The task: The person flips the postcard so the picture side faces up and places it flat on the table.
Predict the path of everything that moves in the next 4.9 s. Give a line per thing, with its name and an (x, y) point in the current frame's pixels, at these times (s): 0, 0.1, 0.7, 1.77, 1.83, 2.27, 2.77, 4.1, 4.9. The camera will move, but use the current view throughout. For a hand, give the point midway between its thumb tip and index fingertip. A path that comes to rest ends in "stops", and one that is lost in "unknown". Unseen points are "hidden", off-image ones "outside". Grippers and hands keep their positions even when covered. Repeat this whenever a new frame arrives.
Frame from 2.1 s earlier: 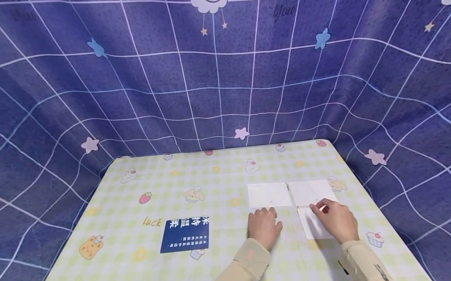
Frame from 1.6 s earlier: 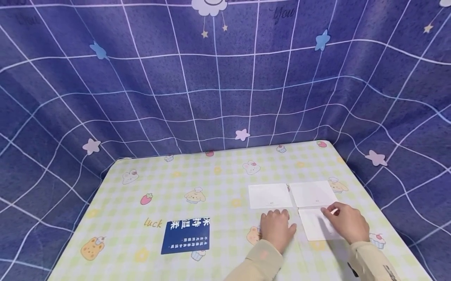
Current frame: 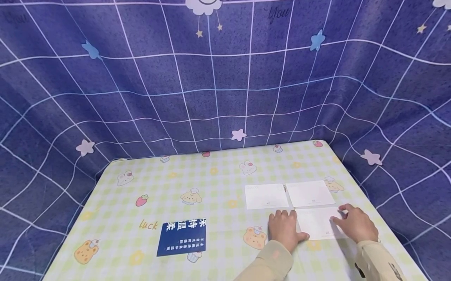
right hand: (332, 214) (332, 214) (331, 213) (330, 214) (330, 213) (334, 216) (339, 218) (339, 223) (343, 225)

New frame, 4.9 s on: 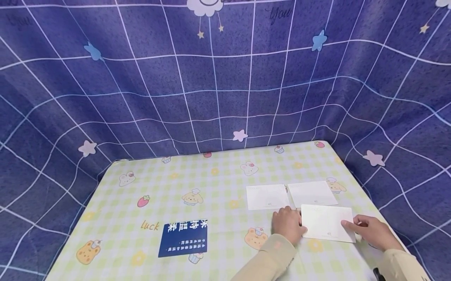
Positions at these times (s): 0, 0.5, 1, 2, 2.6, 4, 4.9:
green postcard with white back: (328, 222) (322, 219) (315, 215) (303, 211) (294, 211) (272, 211) (261, 216)
left hand: (298, 228) (294, 222) (286, 219) (275, 217) (266, 217) (245, 218) (234, 223)
right hand: (345, 226) (340, 220) (333, 215) (321, 213) (311, 211) (289, 211) (277, 216)

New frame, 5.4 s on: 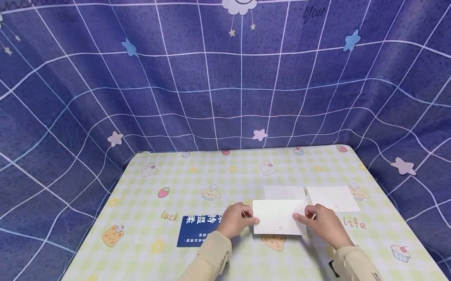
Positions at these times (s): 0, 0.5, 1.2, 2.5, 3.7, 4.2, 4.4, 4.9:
green postcard with white back: (279, 217) (277, 213) (280, 216) (273, 220) (261, 224) (259, 227) (259, 227) (258, 230)
left hand: (251, 222) (250, 219) (252, 216) (246, 217) (235, 222) (232, 224) stops
right hand: (296, 218) (306, 212) (295, 219) (289, 221) (277, 225) (275, 228) (274, 229) (276, 233)

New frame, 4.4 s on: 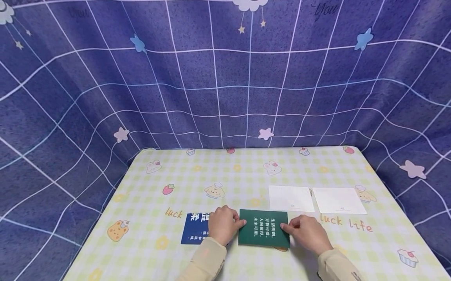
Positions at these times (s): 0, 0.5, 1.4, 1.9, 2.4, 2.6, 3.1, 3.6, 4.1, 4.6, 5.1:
left hand: (237, 224) (236, 225) (234, 224) (233, 225) (233, 226) (233, 225) (239, 221) (247, 216) (252, 212) (258, 207) (261, 204)
right hand: (279, 229) (281, 233) (277, 234) (276, 234) (276, 235) (276, 235) (278, 229) (280, 226) (283, 218) (289, 210) (292, 206)

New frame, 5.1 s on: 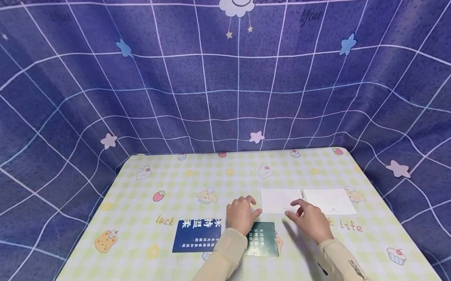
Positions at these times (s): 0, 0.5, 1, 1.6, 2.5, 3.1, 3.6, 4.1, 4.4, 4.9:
left hand: (254, 207) (255, 205) (257, 204) (261, 200) stops
right hand: (284, 208) (289, 207) (291, 203) (292, 199) stops

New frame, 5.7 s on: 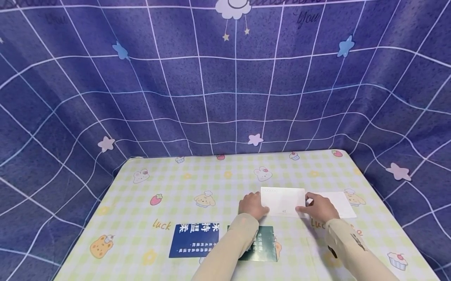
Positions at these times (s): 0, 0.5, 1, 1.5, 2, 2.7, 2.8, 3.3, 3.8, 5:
white postcard: (283, 202) (283, 202) (282, 202) (281, 202) (277, 202) (273, 202) (272, 202) (268, 205) (265, 209) (265, 209)
left hand: (259, 205) (258, 203) (257, 204) (255, 204) (251, 205) (246, 206) (245, 207) (241, 209) (239, 213) (240, 213)
right hand: (296, 207) (296, 208) (297, 209) (296, 208) (292, 208) (288, 208) (287, 208) (284, 210) (281, 214) (292, 211)

